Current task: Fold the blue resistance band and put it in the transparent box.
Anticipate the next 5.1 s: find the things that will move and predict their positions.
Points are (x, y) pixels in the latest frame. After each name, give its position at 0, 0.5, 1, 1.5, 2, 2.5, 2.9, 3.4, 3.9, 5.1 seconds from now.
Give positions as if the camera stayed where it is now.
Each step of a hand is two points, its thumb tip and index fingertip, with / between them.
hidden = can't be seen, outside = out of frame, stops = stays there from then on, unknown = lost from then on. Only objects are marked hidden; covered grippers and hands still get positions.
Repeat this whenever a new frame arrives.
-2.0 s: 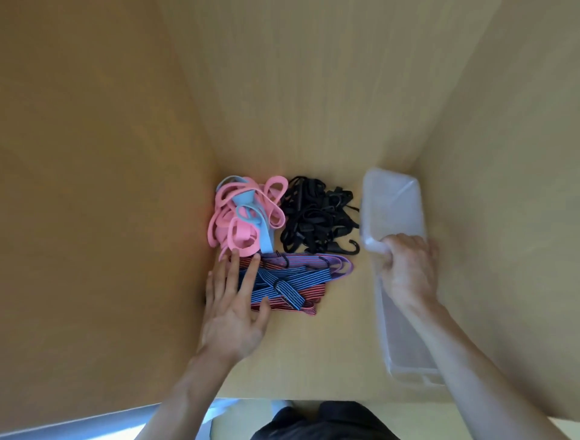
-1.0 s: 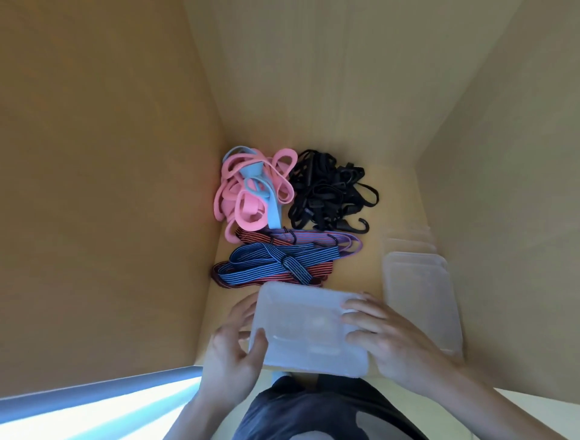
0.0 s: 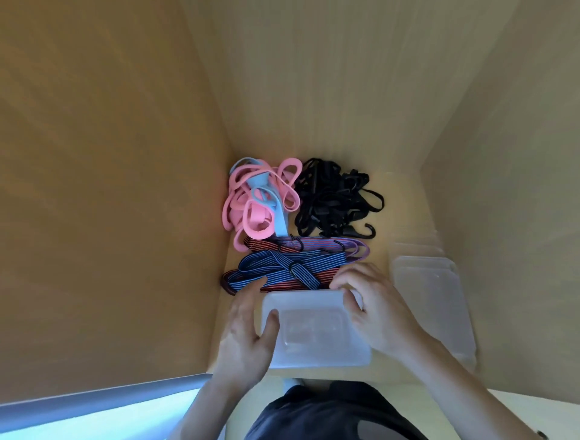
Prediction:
blue striped resistance band: (285, 269) (271, 275) (253, 271) (245, 229) (301, 201) (363, 173) (309, 116) (382, 21) (442, 80) (388, 195)
left hand: (272, 311)/(265, 279) (275, 318)/(271, 286) (241, 313)/(242, 279) (292, 245)/(281, 233) (299, 113)/(305, 116) (440, 12)/(431, 4) outside (315, 162)/(319, 170) (392, 11)/(404, 32) (306, 190)/(325, 193)
right hand: (346, 291)/(334, 289) (311, 279)/(315, 273) (292, 243)/(292, 238) (297, 164)/(294, 157) (388, 182)/(384, 178) (340, 151)/(335, 149) (295, 88)/(317, 125) outside (377, 139)/(373, 140) (393, 125)/(396, 119)

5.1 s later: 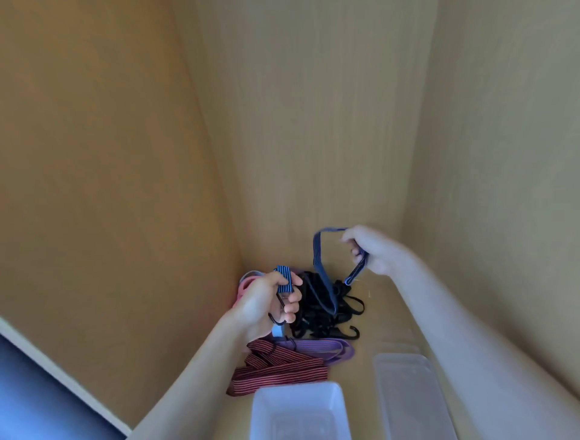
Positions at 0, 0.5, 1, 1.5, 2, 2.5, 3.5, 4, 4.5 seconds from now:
blue striped resistance band: (322, 277) (330, 290) (314, 300) (316, 280) (313, 273) (339, 262) (309, 286) (302, 274) (298, 272)
left hand: (287, 283)/(299, 285) (304, 276)/(301, 263) (303, 233)/(298, 212) (300, 213)/(306, 209) (300, 190)/(301, 215) (309, 206)/(307, 221) (283, 195)/(296, 198) (289, 206)/(306, 199) (280, 210)/(299, 191)
right hand: (341, 243)/(343, 239) (331, 246)/(319, 241) (311, 249)/(304, 245) (310, 214)/(310, 217) (307, 242)/(313, 254) (325, 216)/(326, 232) (337, 226)/(326, 230) (337, 241)/(319, 204) (333, 215)/(322, 199)

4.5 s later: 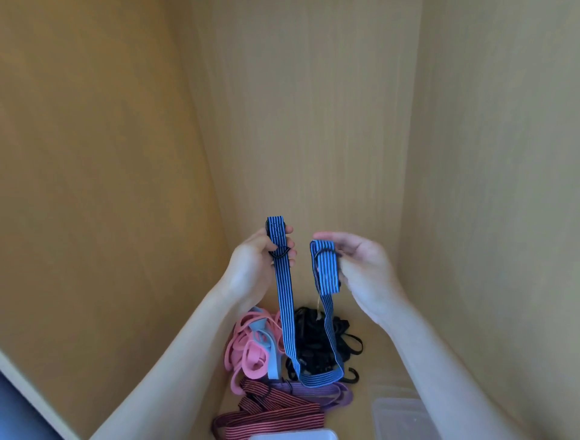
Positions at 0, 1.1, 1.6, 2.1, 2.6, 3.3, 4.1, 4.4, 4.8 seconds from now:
blue striped resistance band: (290, 313) (289, 337) (302, 329) (304, 322) (300, 270) (322, 300) (324, 272) (321, 297) (318, 278)
left hand: (273, 250)/(292, 232) (287, 240)/(302, 234) (292, 241)/(306, 237) (299, 238)/(308, 237) (304, 193)/(311, 192) (305, 198)/(308, 204) (299, 205)/(315, 206) (313, 217)/(318, 205) (311, 224)/(319, 216)
right hand: (324, 256)/(312, 241) (323, 244)/(319, 256) (334, 256)/(327, 255) (318, 223)/(315, 241) (318, 183)/(324, 198) (320, 187)/(326, 194) (307, 202)/(324, 191) (309, 207)/(320, 195) (311, 199)/(311, 200)

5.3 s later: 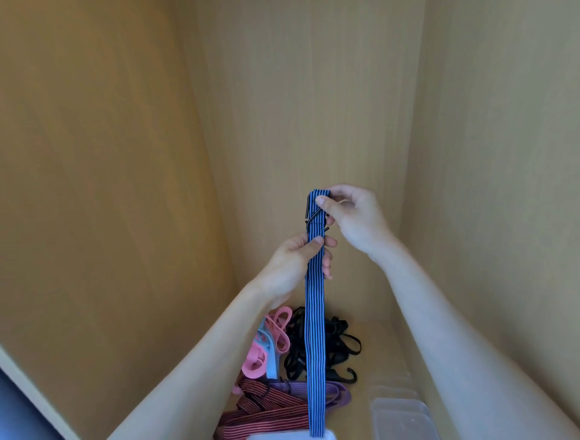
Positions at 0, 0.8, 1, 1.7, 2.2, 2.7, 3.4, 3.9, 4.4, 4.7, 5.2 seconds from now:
blue striped resistance band: (315, 304) (303, 315) (298, 314) (305, 320) (310, 321) (303, 320) (305, 332) (304, 336) (277, 331) (263, 325) (277, 299)
left hand: (320, 239)/(333, 249) (306, 249)/(321, 254) (315, 258)/(326, 266) (309, 258)/(335, 263) (308, 252)/(331, 264) (311, 269)/(332, 264) (315, 264)/(333, 273) (311, 269)/(328, 279) (279, 289)/(301, 294) (269, 282)/(288, 283) (275, 268)/(275, 274)
right hand: (319, 197)/(318, 199) (313, 271)/(314, 249) (310, 285)/(320, 259) (311, 290)/(321, 274) (314, 285)/(316, 275) (325, 272)/(312, 247) (320, 272)/(305, 257) (314, 276)/(305, 268) (303, 264)/(296, 259) (288, 250)/(282, 245) (293, 246)/(298, 241)

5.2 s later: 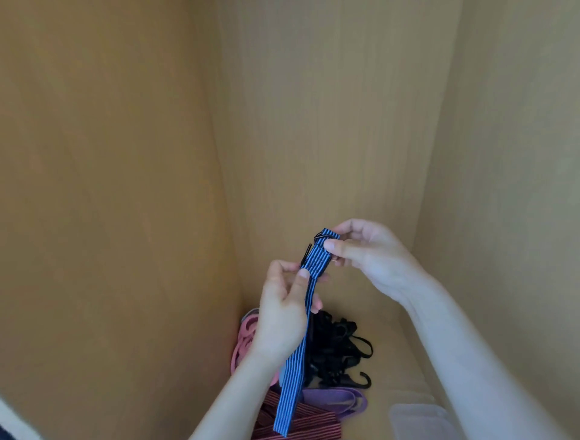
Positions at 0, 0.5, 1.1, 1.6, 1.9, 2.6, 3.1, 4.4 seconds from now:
blue striped resistance band: (306, 304) (308, 304) (307, 321) (313, 335) (317, 334) (328, 335) (329, 325) (326, 322)
left hand: (302, 269)/(302, 276) (302, 273)/(306, 276) (297, 299)/(306, 298) (319, 314)/(325, 324) (319, 306)/(327, 315) (335, 293)/(341, 291) (336, 299)/(342, 288) (334, 301)/(325, 293)
right hand: (323, 245)/(327, 240) (320, 255)/(328, 248) (306, 301)/(322, 276) (332, 287)/(338, 269) (332, 288)/(334, 263) (347, 298)/(335, 283) (343, 283)/(337, 271) (354, 272)/(340, 265)

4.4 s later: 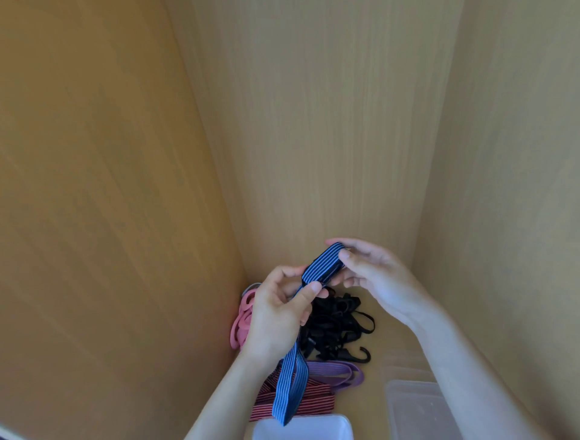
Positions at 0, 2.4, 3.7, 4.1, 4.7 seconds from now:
blue striped resistance band: (306, 304) (320, 343) hidden (298, 355) (297, 351)
left hand: (315, 283)/(308, 274) (324, 307)/(322, 288) unknown
right hand: (338, 253)/(325, 244) (318, 306)/(298, 285) unknown

